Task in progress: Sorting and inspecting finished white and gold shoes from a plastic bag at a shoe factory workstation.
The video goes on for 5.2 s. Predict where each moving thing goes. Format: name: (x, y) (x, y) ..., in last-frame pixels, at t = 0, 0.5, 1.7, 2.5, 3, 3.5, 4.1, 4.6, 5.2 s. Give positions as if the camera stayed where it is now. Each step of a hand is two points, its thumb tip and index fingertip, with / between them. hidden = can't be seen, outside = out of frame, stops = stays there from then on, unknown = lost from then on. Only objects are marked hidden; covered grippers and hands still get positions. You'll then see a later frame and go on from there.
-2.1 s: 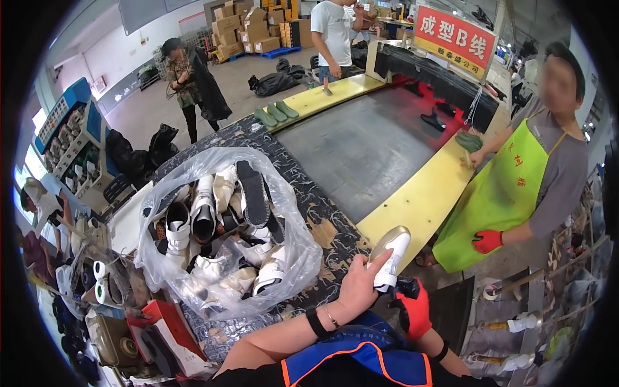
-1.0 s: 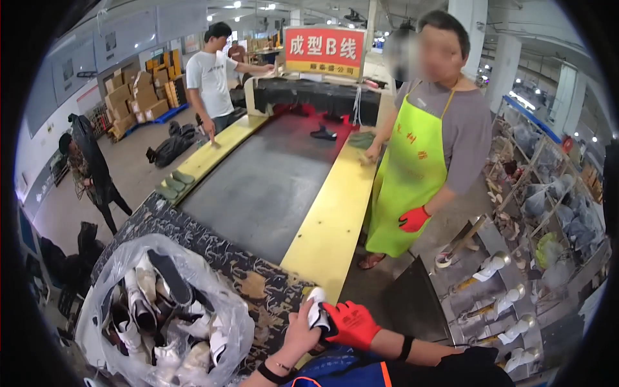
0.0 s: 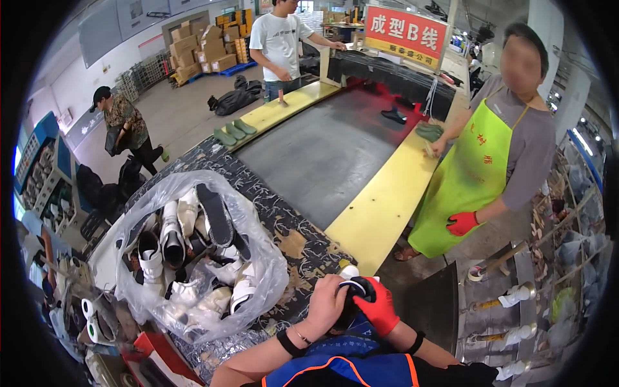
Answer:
white and gold strap shoe: (352, 288) (346, 279) (331, 304) (182, 346) (161, 313) (168, 323) (169, 304) (180, 297) (186, 293)
white and gold shoe with dark sole: (215, 215) (215, 215) (215, 215) (216, 210) (206, 226) (214, 231) stops
left hand: (346, 288)/(344, 283) (334, 253)/(342, 255) (320, 329)/(319, 316) (200, 385)/(187, 379) (172, 355)/(169, 357) (182, 368)/(181, 372) (207, 337)/(201, 325) (216, 335)/(213, 326) (224, 333)/(221, 326)
right hand: (354, 298)/(357, 281) (359, 252)/(358, 237) (366, 200)/(373, 178) (237, 240)/(219, 220) (224, 242)/(213, 215) (241, 271)/(219, 252) (257, 268)/(252, 240) (258, 261)/(249, 224) (239, 212)/(240, 186)

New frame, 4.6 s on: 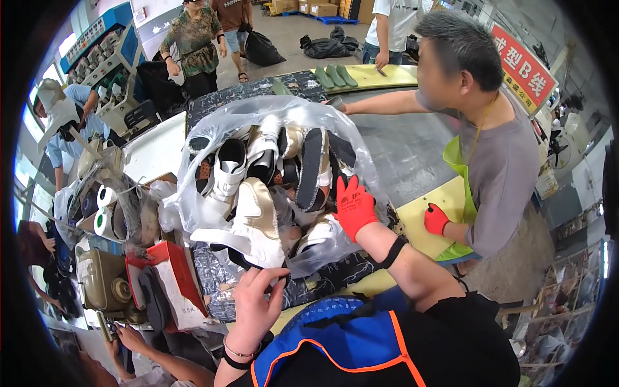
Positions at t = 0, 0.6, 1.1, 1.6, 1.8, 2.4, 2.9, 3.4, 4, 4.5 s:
white and gold strap shoe: (253, 227) (262, 225) (205, 219) (192, 222) (194, 225) (187, 228) (191, 229) (181, 245) (177, 270) (178, 265)
clear plastic bag of shoes: (276, 184) (276, 184) (276, 184) (276, 184) (276, 184) (276, 184) (270, 194) (272, 198) (272, 211) (272, 204)
white and gold shoe with dark sole: (311, 169) (311, 169) (308, 190) (313, 155) (325, 160) (322, 172) stops
left hand: (278, 282)/(283, 273) (288, 283)/(292, 275) (247, 259)/(248, 253) (234, 269)/(240, 261) (234, 266)/(234, 251) (225, 268)/(215, 239) (230, 272)/(225, 248) (224, 286)/(222, 258) (222, 311)/(224, 315) (225, 311)/(227, 315)
right hand: (335, 214)/(345, 175) (337, 159)/(347, 134) (297, 175)/(285, 151) (293, 196)/(285, 186) (310, 170)/(313, 150) (299, 165)/(310, 135) (317, 241)/(313, 231) (298, 283)/(284, 266) (302, 305)/(282, 293) (282, 245)/(269, 211)

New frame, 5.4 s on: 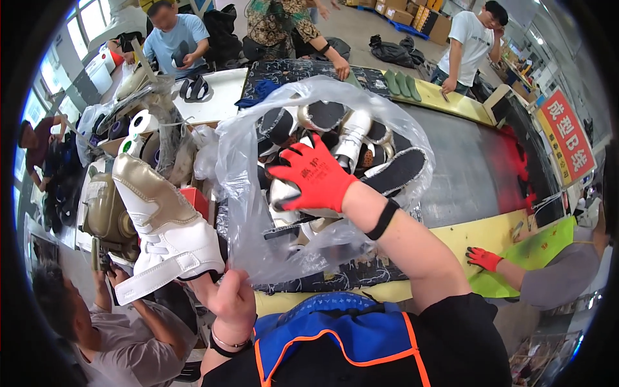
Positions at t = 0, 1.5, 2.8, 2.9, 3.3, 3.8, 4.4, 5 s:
white and gold strap shoe: (164, 227) (195, 227) (435, 341) (453, 332) (462, 345) (466, 333) (435, 288) (387, 224)
white and gold strap shoe: hidden (286, 188) (434, 365) (437, 358) (439, 379) (454, 362) (431, 326) (406, 246)
clear plastic bag of shoes: (319, 179) (335, 172) (342, 173) stops
left hand: (235, 273)/(238, 276) (256, 277)/(257, 281) (402, 378)/(421, 364) (415, 374)/(431, 356) (412, 378)/(424, 373) (426, 365)/(430, 359) (412, 317)/(413, 315) (393, 267)/(387, 252)
right hand: (285, 204)/(272, 168) (279, 209)/(291, 163) (428, 378)/(453, 355) (435, 368)/(456, 351) (467, 370)/(476, 369) (435, 365)/(456, 369) (425, 353)/(427, 349) (409, 372)/(407, 368)

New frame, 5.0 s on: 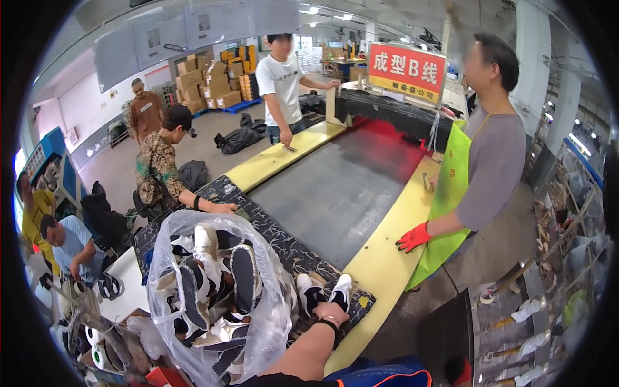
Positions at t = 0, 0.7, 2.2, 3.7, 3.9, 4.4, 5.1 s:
white and gold strap shoe: (309, 293) (305, 271) (293, 267) (293, 267) (296, 273) (294, 275) (297, 282)
white and gold strap shoe: (340, 293) (333, 277) (322, 266) (319, 272) (323, 281) (322, 279) (323, 290)
white and gold shoe: (527, 310) (527, 310) (527, 310) (527, 310) (527, 310) (527, 310) (511, 319)
white and gold shoe: (534, 343) (534, 343) (518, 338) (539, 333) (528, 345) (543, 325) (530, 315)
left hand: (346, 316)/(332, 310) (341, 300)/(328, 291) (328, 291)/(310, 289) (319, 294)/(303, 289) (324, 304)/(306, 297) (324, 302)/(306, 297) (322, 314)/(304, 309)
right hand: (455, 355)/(450, 354) outside (531, 343)/(536, 351) (536, 329)/(548, 333) (537, 341)/(544, 347) (549, 330)/(556, 330) (532, 300)/(544, 305)

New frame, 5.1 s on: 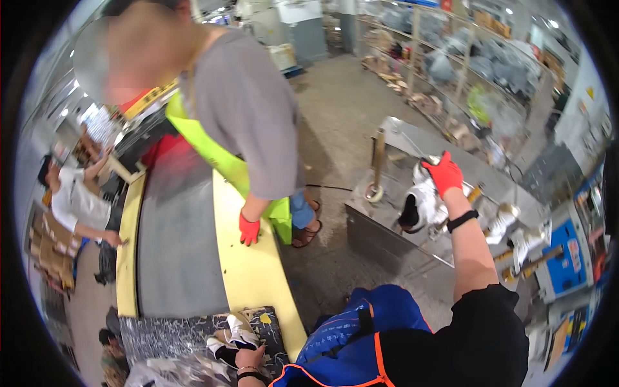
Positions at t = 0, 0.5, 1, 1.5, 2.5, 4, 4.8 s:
white and gold strap shoe: (222, 348) (227, 352) (231, 351) (233, 351) (326, 298) (284, 299) (424, 170)
white and gold strap shoe: (243, 332) (239, 335) (241, 334) (245, 332) (354, 295) (462, 200) (462, 200)
white and gold shoe: (418, 203) (360, 251) (240, 294) (204, 272) (147, 254) (147, 254) hidden
white and gold shoe: (435, 193) (279, 177) (208, 277) (117, 250) stops
left hand: (264, 348)/(252, 355) (270, 349)/(258, 358) (271, 344)/(260, 351) (276, 343)/(265, 350) (353, 323)/(351, 326) (297, 332)/(287, 326) (298, 348)/(288, 337)
right hand: (424, 163)/(445, 152) (392, 178)/(395, 137) (210, 262)/(211, 249) (209, 239)/(217, 233) (358, 310)/(363, 291) (333, 309)/(330, 284) (419, 191)/(415, 183)

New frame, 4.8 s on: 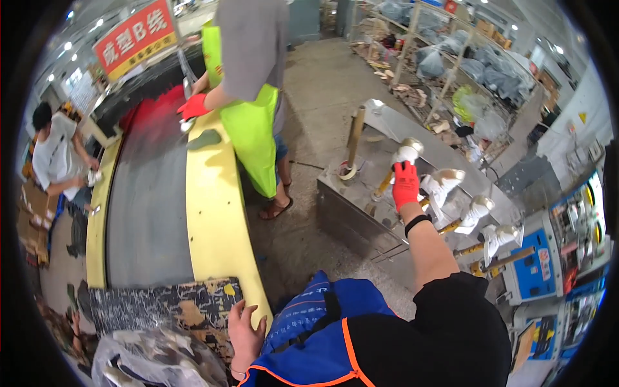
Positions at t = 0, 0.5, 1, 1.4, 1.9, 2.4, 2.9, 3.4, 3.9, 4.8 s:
clear plastic bag of shoes: (160, 360) (160, 360) (160, 360) (176, 384) outside outside outside outside stops
white and gold shoe: hidden outside outside outside outside outside outside outside (113, 373) (120, 377)
left hand: (263, 320)/(254, 307) outside outside outside outside outside outside outside outside outside
right hand: (399, 176)/(396, 167) (321, 209)/(319, 190) (182, 380)/outside outside outside (211, 369)/(189, 366) (188, 373)/(177, 371) outside (146, 374)/(134, 380) outside/(151, 385)

